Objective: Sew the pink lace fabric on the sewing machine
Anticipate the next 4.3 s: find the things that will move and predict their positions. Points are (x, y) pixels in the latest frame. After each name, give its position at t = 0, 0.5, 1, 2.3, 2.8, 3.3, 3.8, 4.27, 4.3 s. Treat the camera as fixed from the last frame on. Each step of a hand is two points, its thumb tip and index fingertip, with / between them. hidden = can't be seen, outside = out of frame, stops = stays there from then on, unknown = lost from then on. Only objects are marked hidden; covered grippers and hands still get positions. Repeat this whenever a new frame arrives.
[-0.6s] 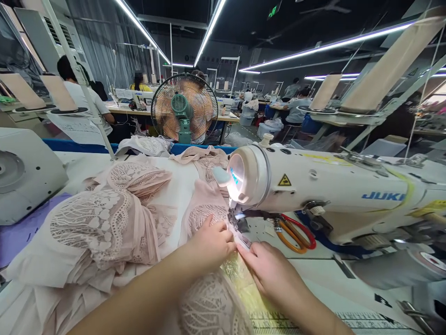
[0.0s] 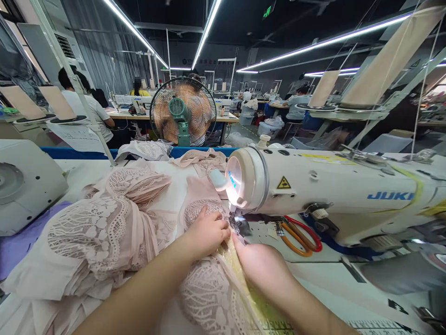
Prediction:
pink lace bra panel: (208, 257) (208, 250) (209, 258) (223, 266) (223, 266) (220, 263) (224, 252) (222, 244) (222, 244)
left hand: (219, 239)/(227, 237) (217, 229)/(223, 225) (227, 240)/(224, 241) (231, 249)/(232, 240) (235, 248)/(230, 231) (232, 239)/(227, 224) (229, 297)/(228, 240) (217, 262)/(217, 222) (216, 259)/(216, 220)
right hand: (255, 265)/(233, 232) (249, 269)/(238, 256) (262, 278)/(261, 250) (254, 271)/(240, 272) (252, 263)/(239, 266) (248, 254)/(237, 255) (253, 274)/(243, 272) (257, 265)/(240, 250) (258, 266)/(239, 248)

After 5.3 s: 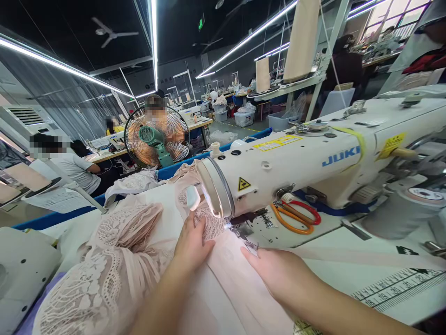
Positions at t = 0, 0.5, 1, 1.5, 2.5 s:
pink lace bra panel: (220, 249) (215, 237) (210, 228) (205, 220) (193, 208)
left hand: (210, 241)/(203, 218) (275, 322)/(259, 282) (243, 285)/(245, 269) (251, 281)/(243, 275) (238, 258)/(231, 237)
right hand: (275, 275)/(244, 250) (296, 312)/(284, 307) (291, 296)/(261, 279) (274, 278)/(249, 259) (275, 276)/(247, 254)

